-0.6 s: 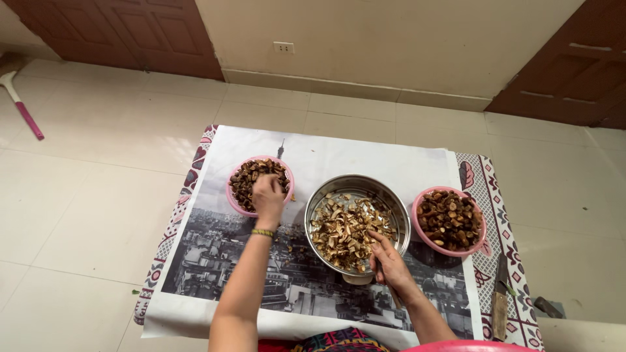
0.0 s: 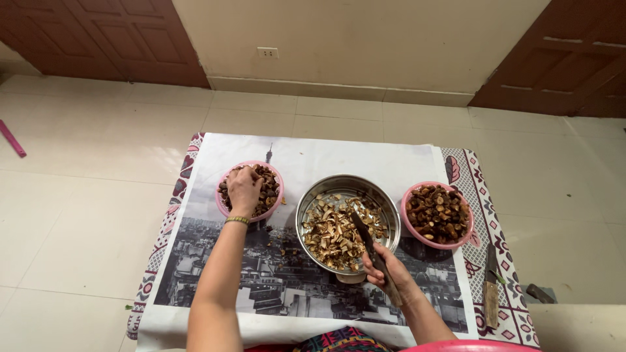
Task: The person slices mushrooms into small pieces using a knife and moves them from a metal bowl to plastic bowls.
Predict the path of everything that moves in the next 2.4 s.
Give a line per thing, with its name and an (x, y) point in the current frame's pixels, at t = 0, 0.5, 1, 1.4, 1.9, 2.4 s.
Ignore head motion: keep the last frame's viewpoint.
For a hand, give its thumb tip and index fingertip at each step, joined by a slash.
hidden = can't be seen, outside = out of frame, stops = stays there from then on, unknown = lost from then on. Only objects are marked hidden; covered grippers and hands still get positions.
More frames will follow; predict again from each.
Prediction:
dark-bladed knife: (377, 259) (349, 256) (353, 263) (349, 264) (330, 268) (321, 274)
left hand: (262, 180)/(256, 176) (311, 216)/(319, 219) (327, 221)/(332, 227) (320, 224)/(326, 224) (308, 237)/(312, 234) (301, 249)/(304, 248)
right hand: (376, 248)/(368, 251) (350, 253)/(343, 231) (350, 251)/(342, 227) (345, 256)/(340, 229) (320, 266)/(323, 234) (311, 278)/(309, 246)

